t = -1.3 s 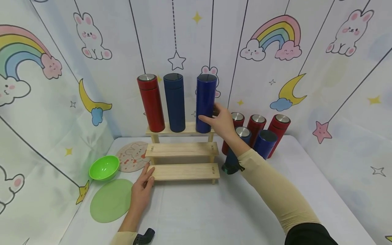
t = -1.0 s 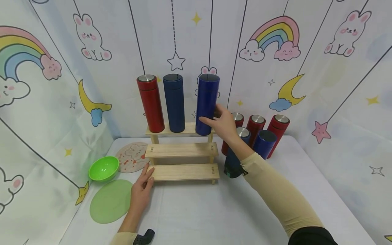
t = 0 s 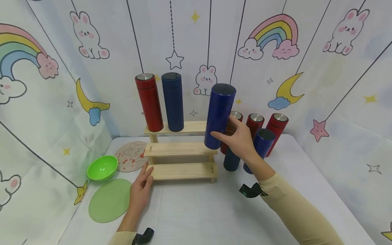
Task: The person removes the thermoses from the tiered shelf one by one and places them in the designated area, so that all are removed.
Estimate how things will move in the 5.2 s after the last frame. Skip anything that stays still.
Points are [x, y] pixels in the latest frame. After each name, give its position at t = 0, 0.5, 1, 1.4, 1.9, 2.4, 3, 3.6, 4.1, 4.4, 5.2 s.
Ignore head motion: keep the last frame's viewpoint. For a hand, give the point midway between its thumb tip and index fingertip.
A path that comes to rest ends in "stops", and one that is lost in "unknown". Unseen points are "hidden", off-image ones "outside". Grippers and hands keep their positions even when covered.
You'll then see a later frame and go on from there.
glossy royal blue thermos: [219, 116] [226, 125] [233, 134] [239, 141] [251, 147] [268, 154] [282, 152] [286, 149] [282, 150] stops
right hand: [218, 123] [226, 131] [233, 141] [240, 147] [251, 153] [267, 160] [281, 157] [286, 154] [282, 154] stops

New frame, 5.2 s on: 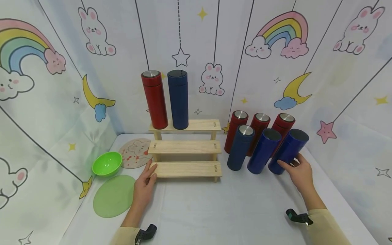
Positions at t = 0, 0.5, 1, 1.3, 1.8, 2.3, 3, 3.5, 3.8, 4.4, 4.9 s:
right hand: [287, 155] [287, 155] [288, 153] [295, 144] [301, 126] [289, 118] [266, 112] [246, 109] [236, 109] [224, 107] [207, 104]

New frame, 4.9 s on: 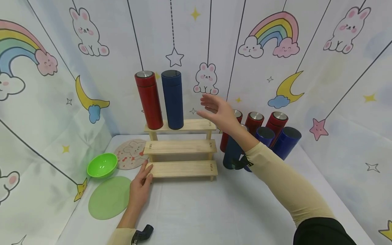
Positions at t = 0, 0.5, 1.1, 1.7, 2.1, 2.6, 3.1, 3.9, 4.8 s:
matte navy thermos: [173, 99] [173, 99] [173, 99] [173, 100] [174, 100] [180, 99] [192, 105] [207, 115] [227, 127]
right hand: [201, 103] [188, 101] [180, 100] [175, 101] [177, 101] [183, 100] [193, 106] [209, 117] [230, 130]

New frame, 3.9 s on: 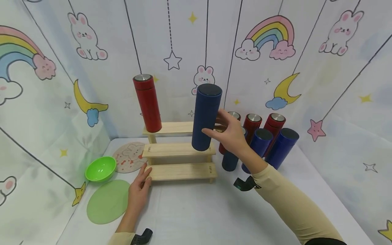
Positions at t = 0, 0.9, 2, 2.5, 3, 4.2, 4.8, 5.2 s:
matte navy thermos: [205, 117] [224, 128] [240, 140] [250, 149] [251, 156] [249, 166] [249, 169] [249, 169]
right hand: [207, 119] [228, 131] [246, 144] [254, 152] [255, 160] [253, 168] [252, 171] [252, 171]

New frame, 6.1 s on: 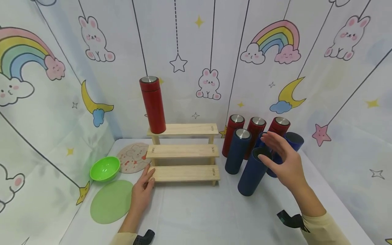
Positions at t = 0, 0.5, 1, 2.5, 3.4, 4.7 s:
right hand: [265, 145] [247, 128] [233, 112] [198, 102] [192, 102] [165, 103]

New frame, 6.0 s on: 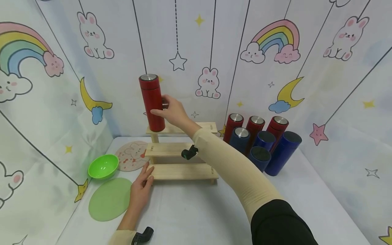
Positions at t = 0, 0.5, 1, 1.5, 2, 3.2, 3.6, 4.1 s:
red thermos with silver top: [153, 103] [156, 102] [169, 103] [186, 113] [200, 125] [222, 152] [229, 157] [239, 163]
right hand: [155, 105] [158, 104] [170, 105] [188, 116] [202, 128] [226, 154] [231, 159] [241, 166]

